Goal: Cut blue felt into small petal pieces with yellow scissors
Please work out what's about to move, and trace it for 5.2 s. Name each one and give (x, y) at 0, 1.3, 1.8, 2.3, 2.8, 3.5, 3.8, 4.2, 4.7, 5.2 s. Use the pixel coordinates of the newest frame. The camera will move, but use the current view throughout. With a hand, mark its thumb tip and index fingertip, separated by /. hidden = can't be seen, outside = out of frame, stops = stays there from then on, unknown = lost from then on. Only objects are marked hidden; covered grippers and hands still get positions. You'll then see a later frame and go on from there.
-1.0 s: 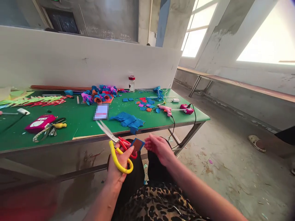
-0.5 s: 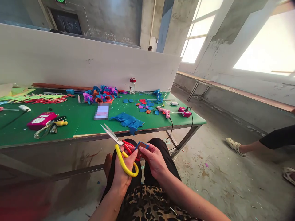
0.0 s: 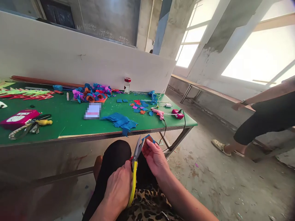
yellow and red handled scissors: (135, 166) (137, 165) (135, 169) (136, 169) (135, 169) (135, 171) (134, 171) (134, 172) (118, 156) (132, 158)
small brown template: (147, 144) (148, 143) (149, 144) (149, 146) (148, 145) (149, 146) (149, 146) (148, 147) (142, 160) (138, 163)
small blue felt piece: (149, 140) (144, 143) (144, 145) (144, 146) (145, 146) (146, 146) (146, 146) (146, 146) (145, 155) (141, 163)
left hand: (129, 174)/(131, 173) (131, 179)/(134, 172) (129, 178)/(132, 175) (130, 175)/(133, 173) (128, 181)/(133, 176) (128, 180)/(132, 179) (128, 181)/(132, 181) (130, 183)/(132, 183) (133, 164)/(130, 159) (136, 167)/(131, 160)
right hand: (147, 141)/(148, 141) (146, 144)/(146, 142) (146, 145)/(146, 144) (145, 147)/(145, 146) (145, 148)/(145, 146) (146, 149)/(145, 147) (146, 149)/(145, 147) (146, 149)/(145, 148) (140, 161)/(142, 160) (134, 173)/(136, 171)

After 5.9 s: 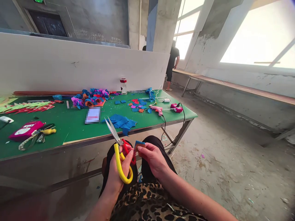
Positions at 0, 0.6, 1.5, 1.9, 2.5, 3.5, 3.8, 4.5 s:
yellow and red handled scissors: (120, 150) (138, 165) (139, 164) (138, 165) (139, 167) (138, 170) (130, 164) (133, 158)
small brown template: (138, 147) (149, 139) (150, 142) (150, 142) (150, 142) (149, 144) (145, 149) (140, 161)
small blue felt piece: (140, 144) (147, 137) (149, 138) (150, 138) (150, 139) (148, 140) (145, 145) hidden
left hand: (133, 151)/(131, 151) (133, 171)/(134, 169) (134, 172)/(136, 170) (134, 173)/(137, 172) (135, 175)/(138, 172) (140, 173)/(141, 178) (137, 168)/(136, 169) (137, 165)/(133, 161)
right hand: (138, 147)/(140, 147) (147, 141)/(148, 140) (147, 143)/(147, 142) (147, 143)/(147, 142) (148, 144)/(148, 143) (147, 144)/(148, 144) (144, 150)/(146, 150) (136, 169)/(138, 166)

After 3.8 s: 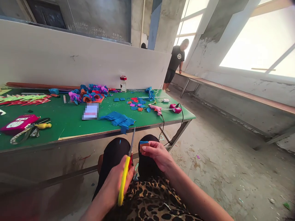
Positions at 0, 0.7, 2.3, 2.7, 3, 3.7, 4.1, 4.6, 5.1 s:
yellow and red handled scissors: (128, 162) (131, 156) (132, 165) (137, 166) (138, 166) stops
small brown template: (144, 147) (138, 159) (154, 136) (153, 140) stops
small blue felt piece: (144, 143) hidden (149, 136) (148, 140) stops
left hand: (134, 166)/(133, 167) (134, 163)/(130, 159) (129, 172)/(130, 168) (132, 170)/(134, 167) (133, 169)/(135, 165) (134, 174)/(137, 167) (135, 172)/(137, 168) stops
right hand: (142, 148)/(144, 149) (133, 167)/(135, 164) (152, 138)/(154, 138) (151, 141)/(152, 142) (152, 142)/(152, 143) stops

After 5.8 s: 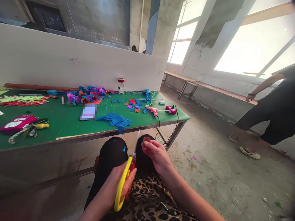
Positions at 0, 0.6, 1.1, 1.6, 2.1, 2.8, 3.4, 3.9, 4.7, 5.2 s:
yellow and red handled scissors: (130, 164) (121, 154) (123, 153) (129, 168) (131, 168) (119, 167) (129, 164) (122, 153) (128, 170) (128, 170)
small brown template: (146, 142) (134, 157) (134, 155) hidden hidden hidden hidden hidden hidden hidden
left hand: (137, 169)/(135, 175) (133, 159)/(129, 153) (131, 158)/(129, 155) (125, 172)/(127, 170) (126, 171)/(127, 173) (121, 170)/(116, 181) (134, 171)/(129, 165) (131, 158)/(126, 154) (119, 175)/(123, 169) (119, 175)/(124, 173)
right hand: (145, 142)/(145, 142) (132, 162)/(134, 163) (136, 154)/(136, 154) (145, 146)/(146, 147) (144, 147)/(145, 148) (143, 151)/(144, 153) (129, 176)/(131, 176) (132, 162)/(131, 159) (143, 149)/(143, 149) (144, 151)/(143, 150)

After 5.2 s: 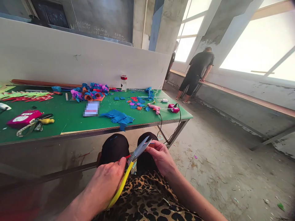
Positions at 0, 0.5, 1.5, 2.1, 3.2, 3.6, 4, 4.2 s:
yellow and red handled scissors: (130, 166) (130, 166) (89, 101) (94, 108) stops
small brown template: hidden hidden (128, 107) (122, 112) stops
small blue felt piece: hidden hidden (123, 98) hidden (115, 101) (115, 101) (116, 100) (111, 99)
left hand: (121, 170)/(126, 169) (121, 171)/(126, 170) (101, 99)/(100, 100) (105, 107)/(105, 108) (107, 107)/(108, 108) stops
right hand: (146, 147)/(145, 147) (145, 148)/(144, 147) (124, 106)/(128, 107) (121, 103)/(123, 104) (120, 104)/(121, 105) (119, 107)/(119, 105) (118, 104)/(119, 102) (115, 104)/(116, 102)

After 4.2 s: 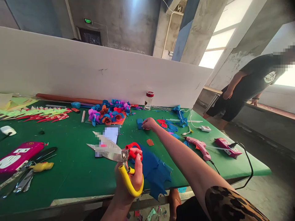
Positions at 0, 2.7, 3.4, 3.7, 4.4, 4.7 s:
yellow and red handled scissors: (124, 160) (72, 168) (71, 174) (71, 174) (71, 174) (74, 168)
small blue felt piece: (140, 126) (135, 121) stops
blue felt sheet: (155, 170) (155, 170) (151, 166) (153, 171) (150, 166) (153, 166)
left hand: (138, 153)/(140, 154) (73, 168)/(62, 168) (141, 153)/(144, 150) (156, 161)/(154, 157) (150, 145)/(148, 145) (81, 162)/(67, 166)
right hand: (141, 128)/(142, 125) (172, 158)/(173, 163) (169, 157)/(168, 162) (168, 155)/(165, 159) (154, 165)/(154, 161) (160, 171)/(159, 152)

